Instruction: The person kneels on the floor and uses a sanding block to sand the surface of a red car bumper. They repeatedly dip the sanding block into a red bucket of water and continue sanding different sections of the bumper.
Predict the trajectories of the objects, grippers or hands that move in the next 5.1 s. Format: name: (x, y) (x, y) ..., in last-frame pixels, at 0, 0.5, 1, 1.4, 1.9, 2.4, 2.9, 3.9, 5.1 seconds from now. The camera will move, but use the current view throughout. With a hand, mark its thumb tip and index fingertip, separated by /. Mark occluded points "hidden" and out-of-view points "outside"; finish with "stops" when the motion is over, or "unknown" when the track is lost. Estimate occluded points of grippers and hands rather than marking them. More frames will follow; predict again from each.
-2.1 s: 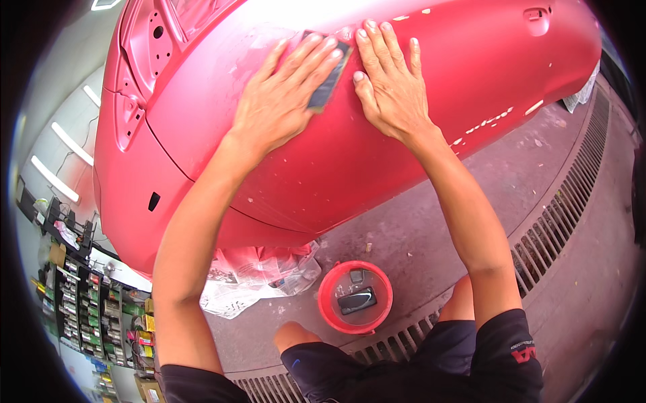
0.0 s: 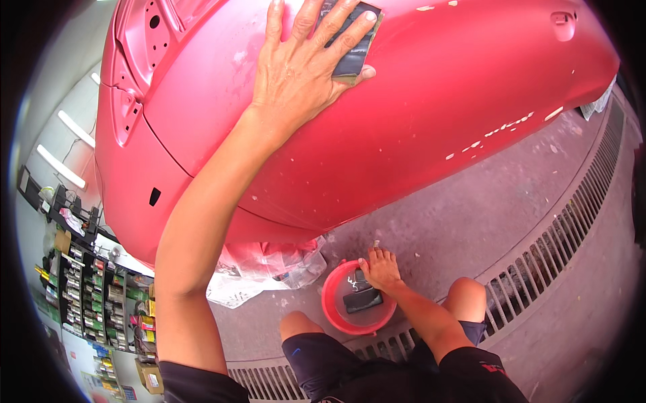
folded dark sandpaper pad: (348, 38) (323, 72) (350, 63) (323, 84) (348, 44) (303, 72) (362, 47) (354, 55) (303, 106)
left hand: (367, 74)/(373, 23) (346, 93)/(349, 43) (333, 95)/(365, 45) (317, 100)/(349, 53) (364, 81)/(363, 26) (342, 91)/(335, 39) (370, 84)/(372, 30) (361, 88)/(365, 34) (306, 136)/(309, 92)

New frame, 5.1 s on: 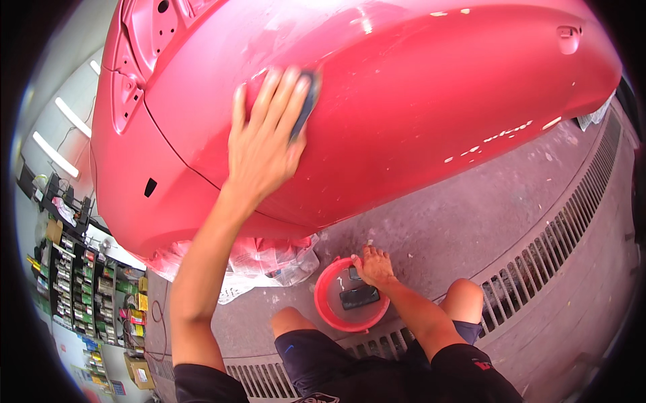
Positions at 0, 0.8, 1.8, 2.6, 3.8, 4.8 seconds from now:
folded dark sandpaper pad: (300, 104) (343, 282) (357, 266) (408, 43) (421, 37) (443, 31)
left hand: (301, 135)/(308, 90) (344, 285)/(341, 277) (336, 296)/(331, 289) (339, 303)/(334, 296) stops
right hand: (352, 258)/(364, 247) (341, 286)/(353, 274) (365, 252)/(358, 249) (388, 52)/(409, 18) (409, 49)/(421, 13) (408, 57)/(420, 19)

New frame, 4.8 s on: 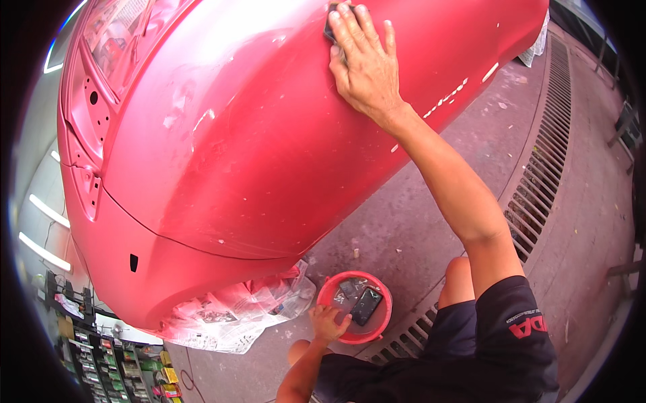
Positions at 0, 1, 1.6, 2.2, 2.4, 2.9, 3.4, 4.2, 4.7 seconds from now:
folded dark sandpaper pad: (341, 28) (348, 26) (343, 27) (327, 32) (336, 23) (323, 33) (325, 27) (362, 12) (357, 16)
right hand: (318, 66)/(314, 27) (322, 55)/(323, 17) (319, 51)/(333, 15) (330, 47)/(338, 8) (333, 44)/(340, 5) (330, 48)/(337, 6) (325, 47)/(336, 5) (352, 28)/outside (352, 34)/outside

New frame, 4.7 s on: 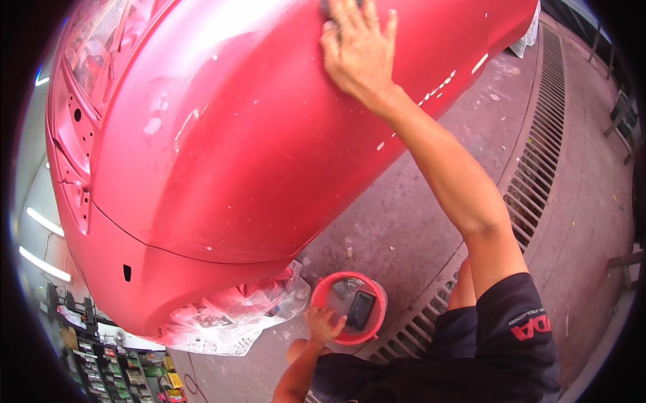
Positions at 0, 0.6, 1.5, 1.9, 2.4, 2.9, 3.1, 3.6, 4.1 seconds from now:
folded dark sandpaper pad: (334, 12) (324, 15) (322, 17) (257, 82) (317, 19) (310, 66) (334, 184) (356, 288) (348, 290)
left hand: (344, 318)/(335, 313) (345, 318)/(335, 313) (345, 317)/(335, 313) (345, 318)/(335, 313) (346, 317)/(336, 312) (348, 317)/(338, 312) (347, 317)/(339, 314) (350, 310)/(342, 306) (341, 297)/(354, 291)
right hand: (329, 30)/outside (312, 44)/(314, 5) (315, 43)/(316, 3) (274, 94)/(264, 48) (307, 54)/(304, 12) (309, 67)/(305, 25) (336, 196)/(320, 175) (362, 294)/(360, 283) (340, 284)/(343, 281)

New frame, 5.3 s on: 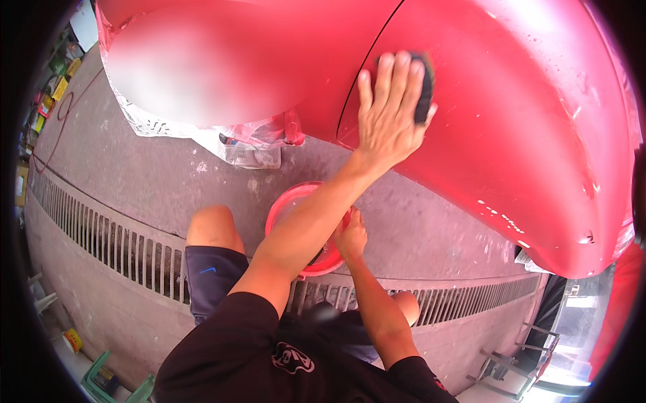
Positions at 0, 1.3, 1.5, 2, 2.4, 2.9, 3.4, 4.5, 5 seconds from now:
folded dark sandpaper pad: (414, 87) (402, 91) (407, 75) (421, 87) (414, 94) (425, 92) (426, 88) (401, 109) (398, 74)
left hand: (422, 116)/(405, 74) (426, 106)/(396, 62) (431, 102)/(401, 55) (437, 111)/(417, 61) (422, 118)/(411, 74) (424, 117)/(422, 72) (436, 114)/(424, 64) (415, 126)/(400, 82) (409, 101)/(399, 56)

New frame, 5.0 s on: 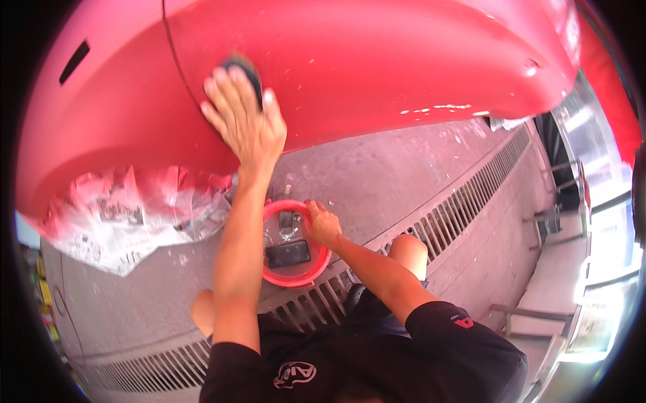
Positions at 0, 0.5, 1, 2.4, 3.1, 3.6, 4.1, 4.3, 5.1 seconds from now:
folded dark sandpaper pad: (243, 83) (276, 238) hidden (363, 204) (398, 181) (427, 181) (410, 187) (408, 184) (429, 175)
red plastic bucket: (291, 243) (290, 241) (279, 242) (377, 203) (400, 198) stops
black rectangular sanding block: (288, 254) (288, 254) (288, 254) (288, 254) (288, 254) (386, 197) (408, 190) (402, 195) (440, 176)
left hand: (269, 94)/(233, 69) (282, 242)/(276, 229) (280, 249)/(279, 246) (365, 208)/(357, 204) (395, 188)/(377, 187) (394, 208)/(374, 196) (406, 198)/(390, 178) (403, 185)/(395, 177) (392, 170)/(385, 163)
right hand: (306, 219)/(309, 204) (306, 213)/(314, 209) (299, 218)/(300, 217) (397, 188)/(391, 188) (413, 176)/(405, 178) (429, 181)/(427, 176) (420, 182)/(413, 180) (414, 181)/(408, 180) (439, 161)/(433, 173)

